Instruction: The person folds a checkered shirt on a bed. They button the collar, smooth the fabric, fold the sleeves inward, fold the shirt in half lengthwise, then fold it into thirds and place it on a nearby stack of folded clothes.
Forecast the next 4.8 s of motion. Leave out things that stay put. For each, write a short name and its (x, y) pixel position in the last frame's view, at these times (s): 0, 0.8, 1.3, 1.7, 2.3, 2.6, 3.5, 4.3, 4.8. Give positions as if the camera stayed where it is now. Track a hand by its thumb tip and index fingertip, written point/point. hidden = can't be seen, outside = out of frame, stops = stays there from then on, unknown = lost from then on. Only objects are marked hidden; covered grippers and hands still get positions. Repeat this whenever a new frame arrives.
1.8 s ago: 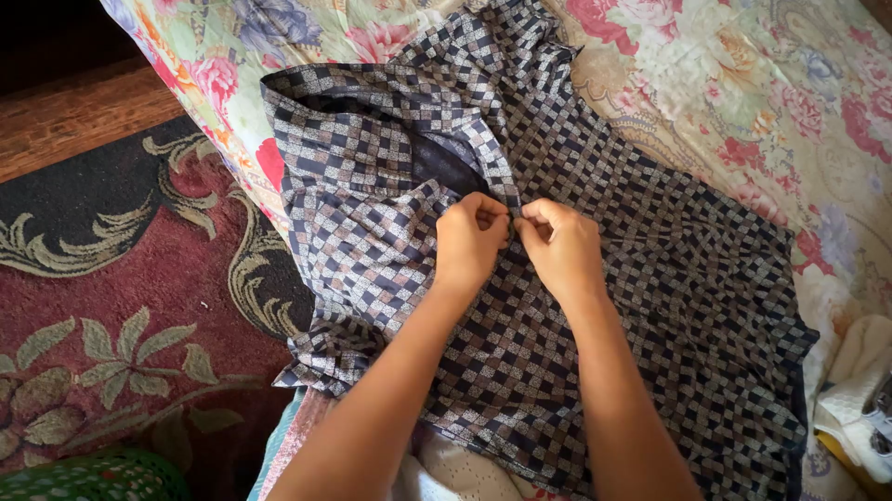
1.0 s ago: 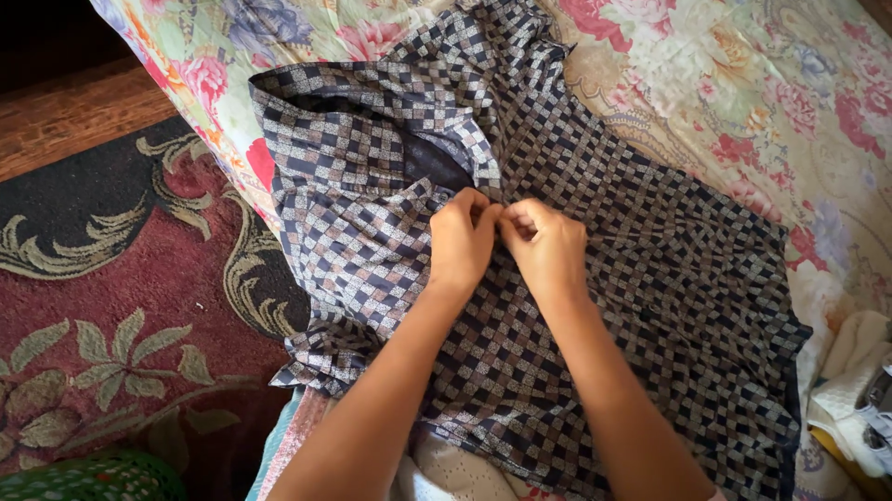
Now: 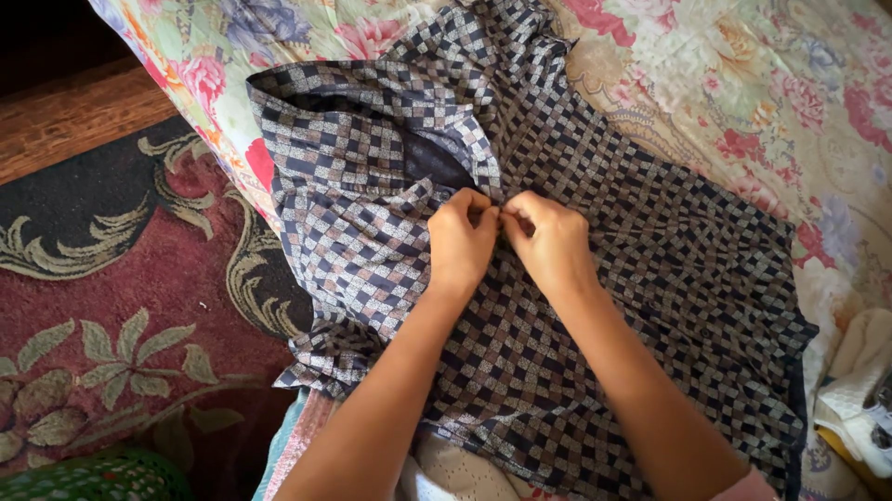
navy checkered short-sleeve shirt: (537, 285) (538, 286) (537, 285) (538, 288) (543, 284) (546, 284) (538, 271) (529, 259) (536, 256)
left hand: (491, 211)/(485, 208) (494, 200)/(490, 209) (497, 204)/(493, 211) (499, 208)/(490, 207) (510, 207)/(506, 199) (500, 199)/(502, 182) (455, 236)/(444, 224) (389, 169)/(389, 141) (346, 162)/(326, 113)
right hand: (508, 217)/(511, 211) (505, 211)/(511, 207) (514, 210)/(516, 207) (514, 213)/(518, 206) (527, 207)/(522, 208) (530, 195)/(528, 201) (570, 288)/(600, 252) (469, 136)/(467, 122) (423, 168)/(427, 151)

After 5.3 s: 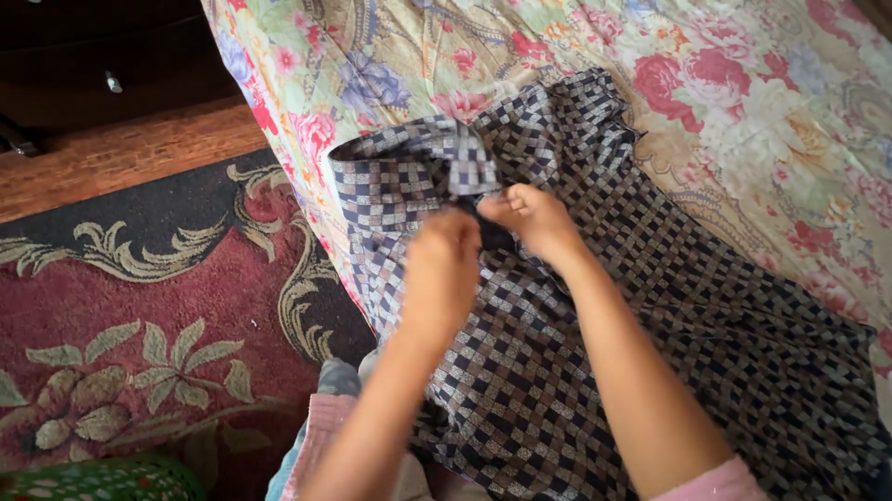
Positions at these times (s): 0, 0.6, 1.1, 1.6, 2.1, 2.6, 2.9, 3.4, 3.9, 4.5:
navy checkered short-sleeve shirt: (606, 327) (598, 323) (601, 323) (597, 323) (594, 325) (594, 324) (592, 322) (592, 321) (588, 320) (574, 311)
left hand: (466, 230)/(464, 225) (503, 243)/(490, 243) (495, 241)/(495, 238) (497, 241)/(497, 238) (496, 245)/(497, 242) (495, 248)/(493, 243) (495, 244)/(492, 248) (489, 241)/(488, 244) (413, 189)/(401, 176) (337, 177)/(314, 166)
right hand: (481, 206)/(487, 208) (534, 195)/(526, 198) (542, 217)/(542, 209) (532, 208)/(529, 196) (535, 243)/(536, 245) (548, 235)/(545, 214) (525, 237)/(529, 230) (506, 219)/(494, 203) (511, 218)/(497, 208) (498, 167)/(488, 142)

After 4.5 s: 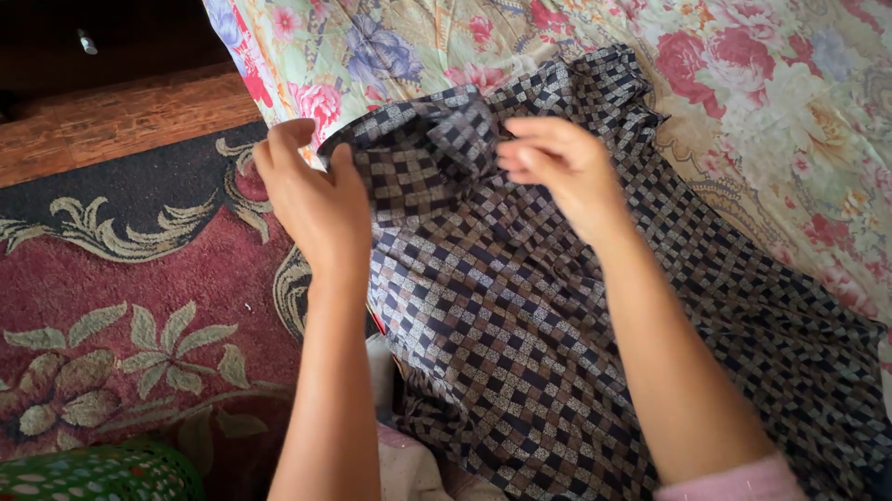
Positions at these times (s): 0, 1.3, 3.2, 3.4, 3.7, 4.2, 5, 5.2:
navy checkered short-sleeve shirt: (599, 306) (662, 358) (644, 283) (594, 269) (669, 265) (714, 308) (684, 301) (654, 287)
left hand: (347, 155)/(322, 141) (403, 196)/(361, 181) (669, 57)/(670, 29) unknown
right hand: (522, 149)/(512, 120) (606, 308)/(612, 275) outside outside outside outside outside (891, 364)/(876, 386)

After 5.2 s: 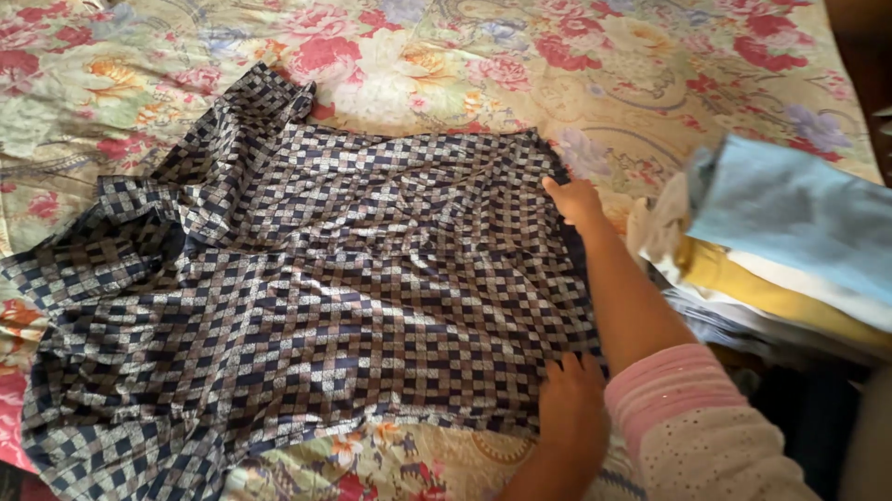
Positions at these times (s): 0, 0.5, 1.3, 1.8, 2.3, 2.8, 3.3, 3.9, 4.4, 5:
left hand: (592, 407)/(582, 376) (612, 400)/(612, 368) (605, 399)/(599, 375) (605, 428)/(612, 407) (595, 442)/(563, 355) (624, 435)/(631, 391) (629, 433)/(644, 394) (620, 443)/(629, 418) (424, 305)/(386, 260) (189, 348)/(162, 333)
right hand: (544, 182)/(560, 200) (578, 157)/(595, 164) (569, 198)/(594, 196) (554, 203)/(566, 184) (595, 234)/(611, 224) (583, 239)/(607, 241) (608, 242)/(627, 217) (587, 248)/(592, 224) (463, 286)/(498, 249) (229, 411)/(223, 345)

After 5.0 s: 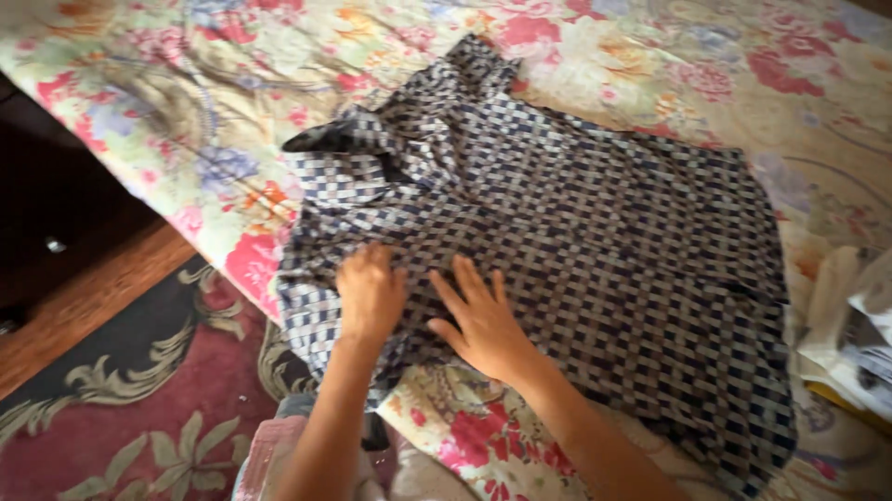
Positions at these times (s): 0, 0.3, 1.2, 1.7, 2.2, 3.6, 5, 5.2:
navy checkered short-sleeve shirt: (537, 250) (532, 248) (519, 262) (510, 266) (513, 262) (518, 248) (515, 263) (523, 260)
left hand: (402, 269)/(386, 251) (318, 266)/(279, 266) (285, 328)/(295, 335) (259, 363)/(261, 351) (256, 365)/(274, 341) (308, 280)/(309, 284) (300, 268)/(299, 267) (306, 268)/(302, 270)
right hand: (429, 331)/(437, 275) (377, 407)/(344, 372) (395, 408)/(390, 401) (366, 431)/(361, 390) (379, 376)/(374, 364) (408, 296)/(429, 320) (420, 269)/(431, 283) (426, 275)/(446, 281)

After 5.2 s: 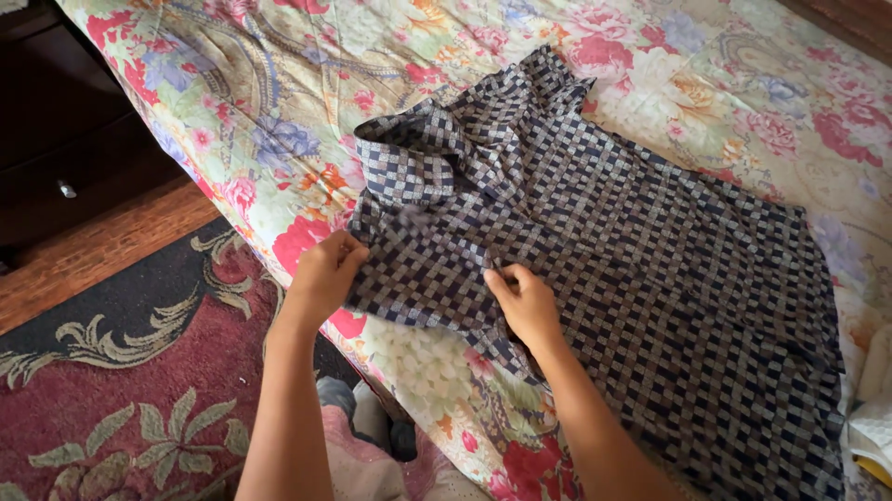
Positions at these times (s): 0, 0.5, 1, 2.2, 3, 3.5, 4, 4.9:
navy checkered short-sleeve shirt: (592, 267) (583, 256) (585, 250) (574, 242) (573, 233) (570, 248) (573, 243) (577, 241)
left hand: (366, 246)/(358, 248) (398, 240)/(366, 235) (407, 227)/(397, 236) (414, 168)/(414, 179) (373, 216)/(365, 219) (361, 215)/(356, 214) (409, 197)/(387, 191) (359, 214)/(344, 210)
right hand: (485, 270)/(498, 278) (476, 262)/(489, 258) (667, 458)/(677, 402) (807, 415)/(800, 424) (809, 434)/(797, 420) (809, 457)/(812, 458) (762, 395)/(762, 394) (799, 482)/(805, 479)

